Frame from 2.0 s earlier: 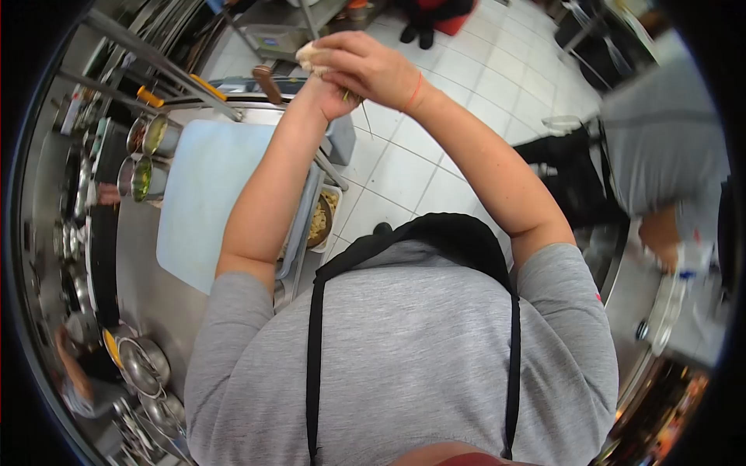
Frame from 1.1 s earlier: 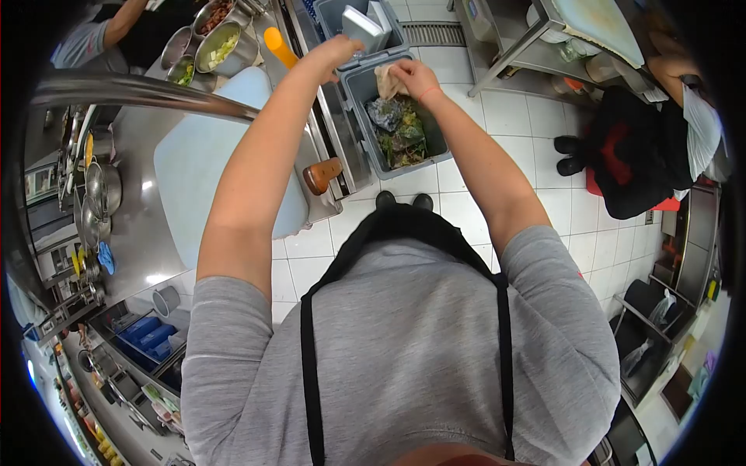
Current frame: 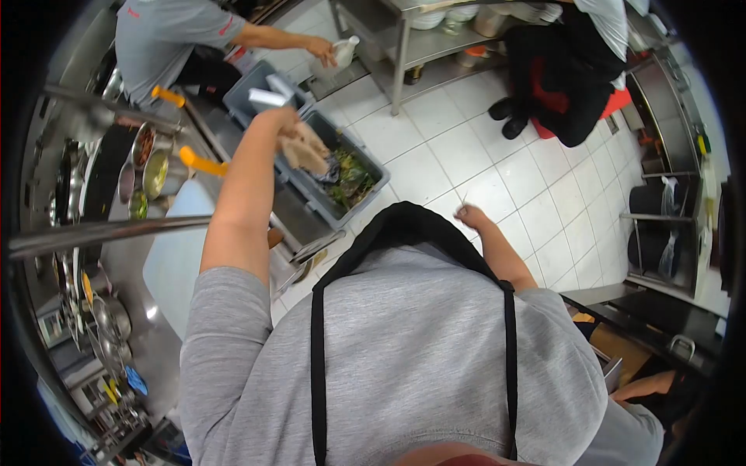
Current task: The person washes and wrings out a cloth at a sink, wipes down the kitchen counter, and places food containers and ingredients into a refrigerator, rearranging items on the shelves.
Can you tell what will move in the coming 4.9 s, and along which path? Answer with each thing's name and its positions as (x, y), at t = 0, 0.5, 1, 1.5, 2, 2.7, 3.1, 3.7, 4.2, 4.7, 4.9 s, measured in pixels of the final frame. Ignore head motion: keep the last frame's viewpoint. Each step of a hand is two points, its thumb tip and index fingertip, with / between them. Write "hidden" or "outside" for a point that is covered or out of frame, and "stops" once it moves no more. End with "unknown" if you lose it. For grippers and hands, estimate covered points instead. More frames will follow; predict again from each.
beige cleaning cloth: (305, 149) (337, 166) (602, 162) (661, 173) (675, 161) (690, 145) (699, 125) hidden hidden (710, 140) (709, 139)
left hand: (296, 141)/(296, 129) (345, 151)/(335, 145) (617, 159)/(612, 159) (664, 153)/(660, 157) (677, 143)/(675, 151) (694, 143)/(693, 145) (698, 120)/(697, 121) (695, 125)/(694, 125) stops
right hand: (450, 217)/(460, 214) (534, 265)/(536, 266) (603, 177)/(606, 173) (666, 191)/(662, 191) (682, 177)/(674, 168) (689, 148)/(688, 148) (703, 127)/(701, 128) unknown

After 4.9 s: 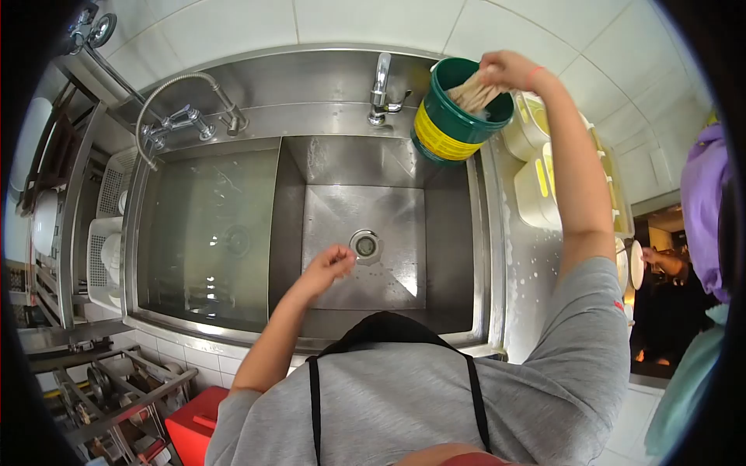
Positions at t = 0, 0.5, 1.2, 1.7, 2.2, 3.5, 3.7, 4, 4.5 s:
beige cleaning cloth: (472, 93) (396, 204) (372, 241) (357, 224) (364, 252) (368, 266) (369, 268) (358, 234) (345, 250)
left hand: (353, 256)/(355, 257) (382, 176)/(403, 177) (362, 219)/(375, 222) (336, 203)/(339, 207) (357, 222)/(368, 225) (350, 238)/(364, 238) (369, 235)/(381, 239) (342, 198)/(354, 205) (352, 237)/(362, 242)
right hand: (483, 80)/(485, 76) (391, 171)/(396, 178) (368, 204)/(376, 212) (384, 228)/(381, 223) (344, 213)/(357, 223) (342, 240)/(353, 243) (364, 219)/(368, 226) (369, 243)/(358, 240) (334, 245)/(350, 246)

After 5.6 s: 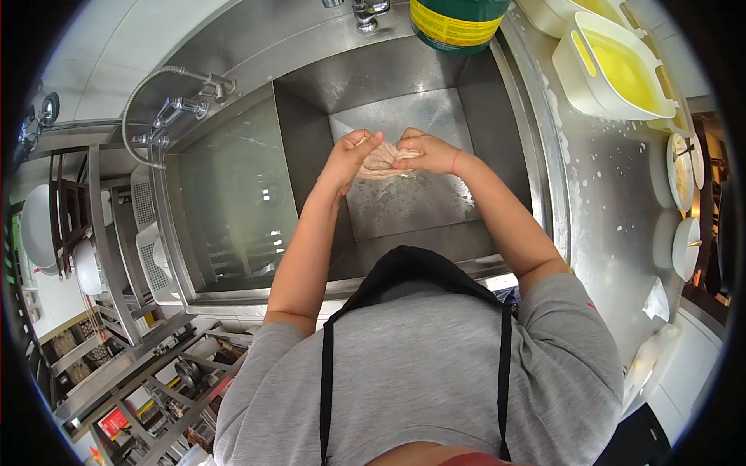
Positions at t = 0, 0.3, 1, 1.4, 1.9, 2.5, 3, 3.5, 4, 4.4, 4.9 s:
beige cleaning cloth: (384, 161) (389, 161) (410, 161) (389, 165) (359, 172) (399, 170) (374, 193) (365, 117) (382, 116) (340, 136) (348, 121)
left hand: (378, 132)/(378, 146) (367, 135)/(368, 149) (372, 139)/(393, 146) (376, 132)/(382, 133) (355, 139)/(376, 149) (400, 183)/(401, 185) (377, 173)/(368, 166) (366, 111)/(365, 105) (373, 93)/(376, 90) (341, 108)/(355, 115) (352, 101)/(369, 102)
right hand: (398, 162)/(397, 153) (413, 176)/(408, 169) (342, 161)/(364, 161) (379, 140)/(387, 139) (352, 178)/(357, 168) (388, 116)/(399, 118) outside (367, 38)/(371, 33) (375, 97)/(377, 99) (333, 123)/(344, 121) (340, 112)/(350, 110)

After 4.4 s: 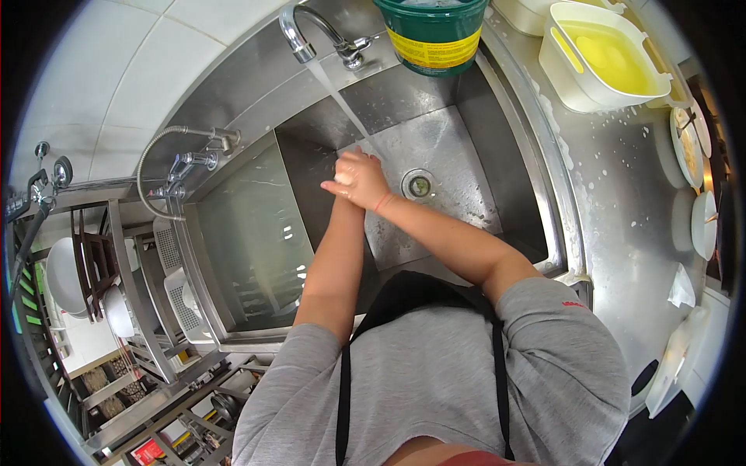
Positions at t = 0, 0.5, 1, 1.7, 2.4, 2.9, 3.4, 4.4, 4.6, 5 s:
beige cleaning cloth: (344, 178) (349, 162) (378, 160) (374, 162) (379, 150) (380, 154) (356, 142) (378, 162) (376, 159) (359, 140)
left hand: (342, 149)/(356, 153) (351, 141)/(368, 139) (352, 147)/(381, 142) (355, 134)/(371, 129) (366, 134)/(380, 132) (369, 149)/(365, 141) (317, 118)/(336, 119) (369, 133)/(386, 137) (369, 146)/(371, 146) (317, 118)/(335, 117)
right hand: (333, 170)/(344, 165) (339, 157)/(348, 152) (359, 130)/(360, 134) (348, 135)/(361, 135) (370, 136)/(377, 120) (365, 133)/(365, 131) (384, 140)/(378, 139) (354, 119)/(367, 118) (377, 102)/(386, 114) (388, 151)/(386, 143)

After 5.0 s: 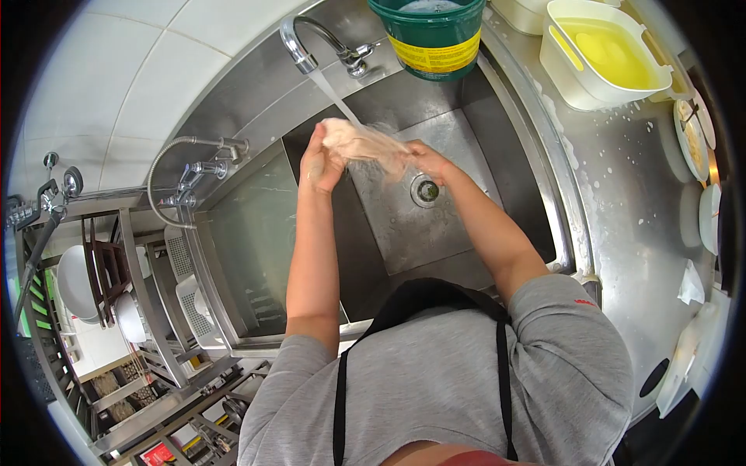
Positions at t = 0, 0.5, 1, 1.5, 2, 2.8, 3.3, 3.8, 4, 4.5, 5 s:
beige cleaning cloth: (365, 147) (350, 171) (355, 177) (369, 154) (382, 144) (376, 158) (393, 150) (382, 141) (370, 142) (373, 138) (377, 149)
left hand: (322, 126)/(340, 125) (358, 145)/(378, 145) (351, 147)/(369, 145) (351, 137)/(369, 134) (365, 124)/(380, 124) (371, 130)/(371, 127) (391, 151)/(391, 148) (366, 120)/(372, 121) (336, 127)/(352, 124) (362, 113)/(364, 110) (374, 101)/(380, 114)
right hand: (394, 157)/(392, 149) (332, 180)/(348, 170) (341, 177)/(357, 170) (355, 139)/(367, 138) (356, 104)/(365, 106) (379, 145)/(378, 135) (397, 155)/(392, 121) (392, 159)/(391, 150) (392, 129)/(381, 128) (362, 123)/(366, 104) (358, 160)/(358, 156)

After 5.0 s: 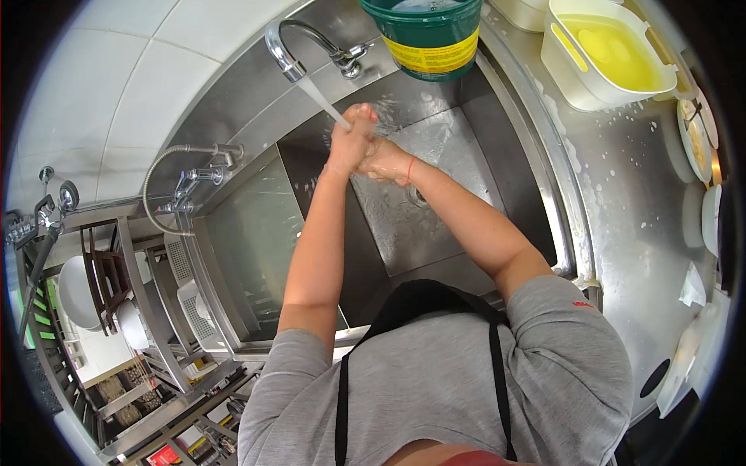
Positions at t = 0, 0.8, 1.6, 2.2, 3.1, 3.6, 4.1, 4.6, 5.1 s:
beige cleaning cloth: (372, 155) (387, 168) (419, 203) (447, 236) (530, 414) (543, 454) outside outside outside
left hand: (368, 105)/(375, 119) (380, 141)/(379, 133) (380, 161)/(381, 152) (461, 211)/(461, 209) (529, 235)/(534, 233) (555, 457)/(561, 452) outside outside outside
right hand: (353, 167)/(353, 163) (360, 62)/(360, 51) (394, 162)/(384, 148) (433, 246)/(425, 233) (490, 284)/(497, 265) (534, 453)/(546, 451) outside outside outside

